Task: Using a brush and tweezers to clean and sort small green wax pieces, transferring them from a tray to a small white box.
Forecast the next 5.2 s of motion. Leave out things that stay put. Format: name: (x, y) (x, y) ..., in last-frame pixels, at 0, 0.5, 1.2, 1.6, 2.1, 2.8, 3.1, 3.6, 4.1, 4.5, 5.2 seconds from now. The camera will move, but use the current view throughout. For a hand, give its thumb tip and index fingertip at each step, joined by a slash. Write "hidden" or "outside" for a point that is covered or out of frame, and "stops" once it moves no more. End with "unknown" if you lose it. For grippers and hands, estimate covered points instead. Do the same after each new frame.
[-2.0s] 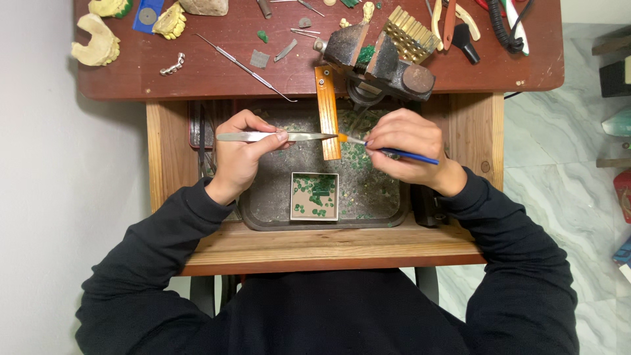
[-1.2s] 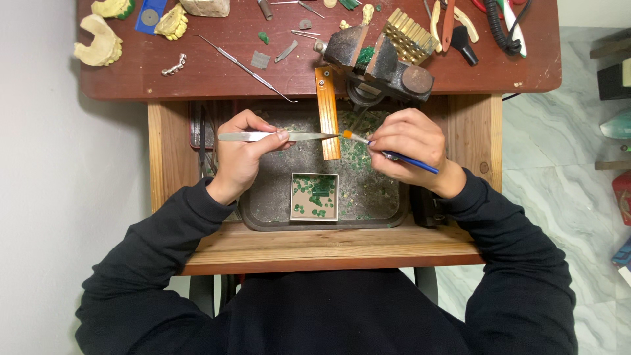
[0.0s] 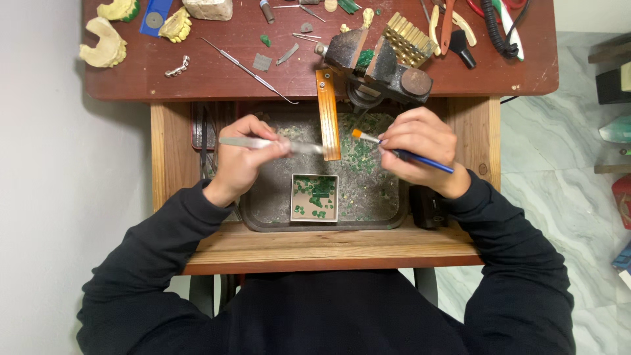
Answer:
metal tweezers: (272, 145) (289, 179) (327, 178) (332, 179) (333, 180) (315, 172) (317, 174) (325, 167) (328, 184) (313, 173) (310, 174)
blue-handled brush with orange bristles: (402, 152) (406, 145) (408, 143) (407, 143) (407, 143) (408, 143) (409, 144) (409, 143) (419, 146) (394, 146) (390, 148)
left hand: (291, 143)/(275, 140) (301, 185)/(298, 181) (331, 179)/(331, 178) (335, 183)/(335, 181) (331, 183)/(336, 181) (323, 165)/(319, 166) (325, 168)/(325, 167) (321, 167)/(329, 169) (326, 211)/(326, 208) (306, 197)/(307, 194) (306, 200)/(304, 197)
right hand: (377, 145)/(381, 150) (378, 136)/(385, 143) (382, 134)/(388, 142) (382, 134)/(388, 142) (382, 134)/(388, 141) (383, 134)/(388, 141) (383, 134)/(388, 142) (382, 134)/(389, 142) (391, 136)/(397, 141) (368, 140)/(374, 144) (363, 142)/(370, 146)

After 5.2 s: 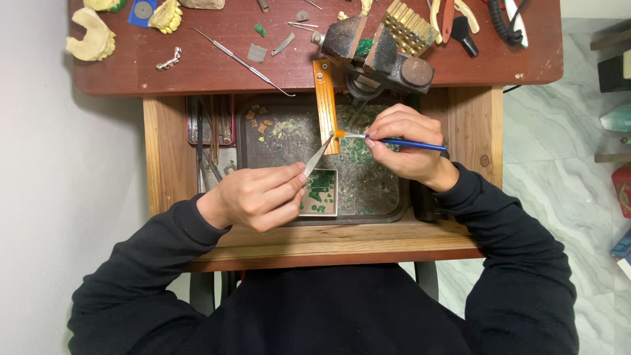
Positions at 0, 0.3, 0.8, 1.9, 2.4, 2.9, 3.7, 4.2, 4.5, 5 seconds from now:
metal tweezers: (309, 169) (309, 169) (311, 169) (313, 170) (315, 171) (316, 171) (316, 170) (271, 130) stops
left hand: (304, 195)/(303, 193) (301, 201)/(304, 195) (304, 202)/(305, 193) (312, 207)/(307, 196) (314, 206)/(311, 194) (315, 205)/(313, 195) (314, 201)/(313, 194) (278, 129)/(263, 128) (275, 126)/(262, 125) (280, 130)/(263, 127)
right hand: (363, 135)/(370, 140) (364, 130)/(370, 134) (363, 134)/(369, 138) (363, 130)/(369, 131) (361, 138)/(364, 139) (361, 142)/(365, 144) (366, 142)/(371, 145) (371, 127)/(379, 128) (363, 130)/(371, 133) (359, 137)/(363, 140)

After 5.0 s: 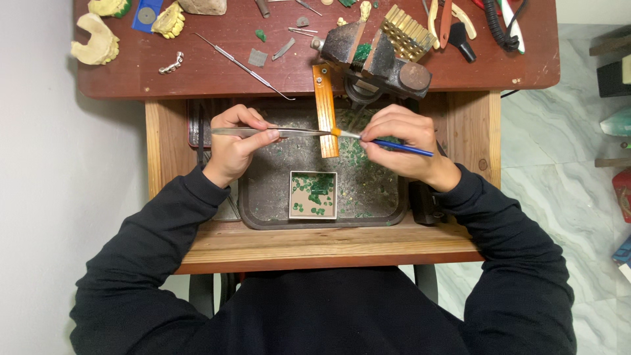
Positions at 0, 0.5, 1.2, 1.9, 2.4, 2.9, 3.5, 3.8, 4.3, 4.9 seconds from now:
metal tweezers: (271, 131) (271, 133) (272, 132) (272, 134) (305, 166) (307, 169) (305, 171) (314, 209) (297, 174) (300, 130)
blue-handled brush with orange bristles: (383, 143) (382, 144) (385, 143) (391, 145) (392, 140) (388, 145) (396, 137) (396, 135) (395, 136) (397, 122)
left hand: (281, 133)/(264, 130) (281, 136)/(265, 133) (281, 135)/(265, 132) (281, 136)/(265, 133) (304, 196)/(298, 194) (298, 206)/(298, 198) (297, 206)/(296, 199) (304, 240)/(303, 234) (293, 179)/(299, 179) (311, 136)/(306, 124)
right hand: (359, 140)/(363, 143) (360, 140)/(363, 145) (362, 139)/(366, 143) (365, 141)/(371, 145) (367, 136)/(374, 139) (364, 138)/(369, 143) (373, 128)/(376, 132) (373, 127)/(378, 131) (381, 137)/(377, 137) (387, 128)/(386, 124)

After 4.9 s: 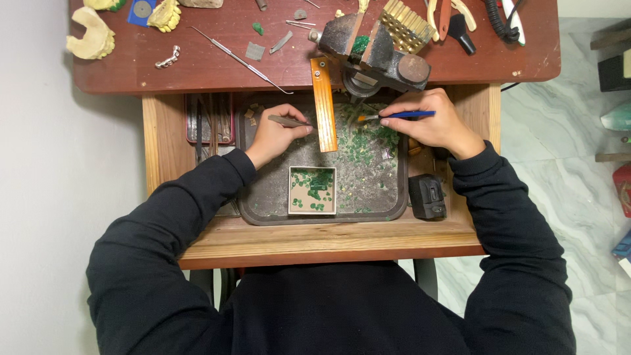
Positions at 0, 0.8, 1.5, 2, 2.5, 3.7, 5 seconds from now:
metal tweezers: (299, 124) (301, 127) (302, 137) (297, 131) (305, 159) (272, 122) (271, 121)
blue-handled brush with orange bristles: (396, 115) (394, 117) (392, 122) (390, 122) (391, 124) (384, 128) (379, 131)
left hand: (310, 130)/(305, 119) (312, 127)/(305, 119) (307, 140)/(305, 134) (299, 133)/(295, 126) (313, 164)/(307, 154) (283, 120)/(266, 119) (283, 121)/(267, 118)
right hand: (386, 121)/(385, 118) (384, 124)/(384, 121) (380, 127)/(378, 125) (380, 128)/(378, 124) (377, 130)/(374, 128) (365, 126)/(366, 127) (362, 131)/(362, 132)

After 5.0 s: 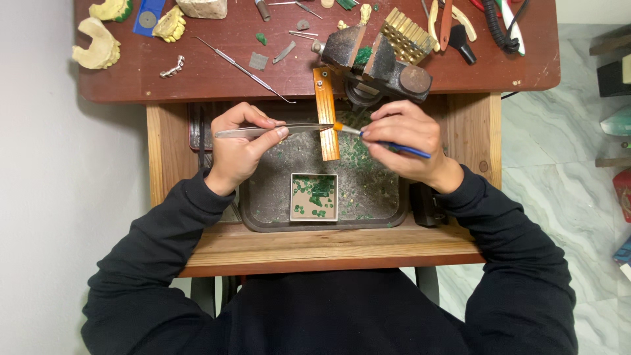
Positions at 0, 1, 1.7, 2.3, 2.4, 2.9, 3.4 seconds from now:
metal tweezers: (274, 130) (281, 134) (304, 173) (307, 171) (307, 170) (306, 169) (307, 210)
blue-handled brush with orange bristles: (382, 141) (398, 139) (386, 136) (390, 136) (384, 136) (388, 139) (398, 134)
left hand: (286, 130)/(270, 127) (288, 137)/(274, 139) (292, 206)/(295, 200) (289, 205)/(294, 200) (289, 204)/(293, 200) (291, 199)/(293, 198) (297, 232)/(296, 233)
right hand: (364, 141)/(365, 142) (374, 135)/(378, 139) (362, 134)/(368, 137) (364, 132)/(371, 137) (359, 135)/(366, 139) (362, 134)/(370, 140) (371, 131)/(378, 135)

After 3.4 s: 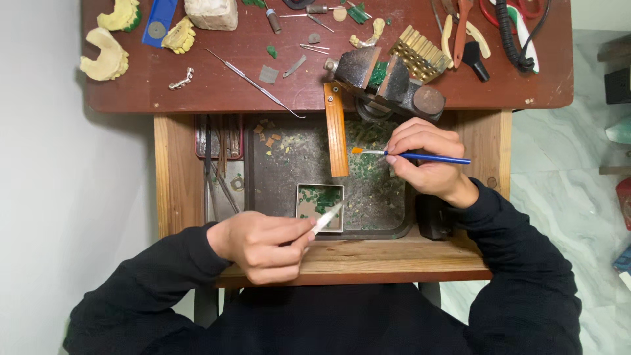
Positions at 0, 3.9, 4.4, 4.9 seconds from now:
metal tweezers: (315, 230) (376, 165) (373, 163) (379, 163)
blue-handled brush with orange bristles: (410, 156) (424, 161) (422, 159) (430, 161)
right hand: (383, 151)/(390, 155) (388, 170)/(422, 186) (387, 171)/(421, 186) (391, 175)/(429, 186)

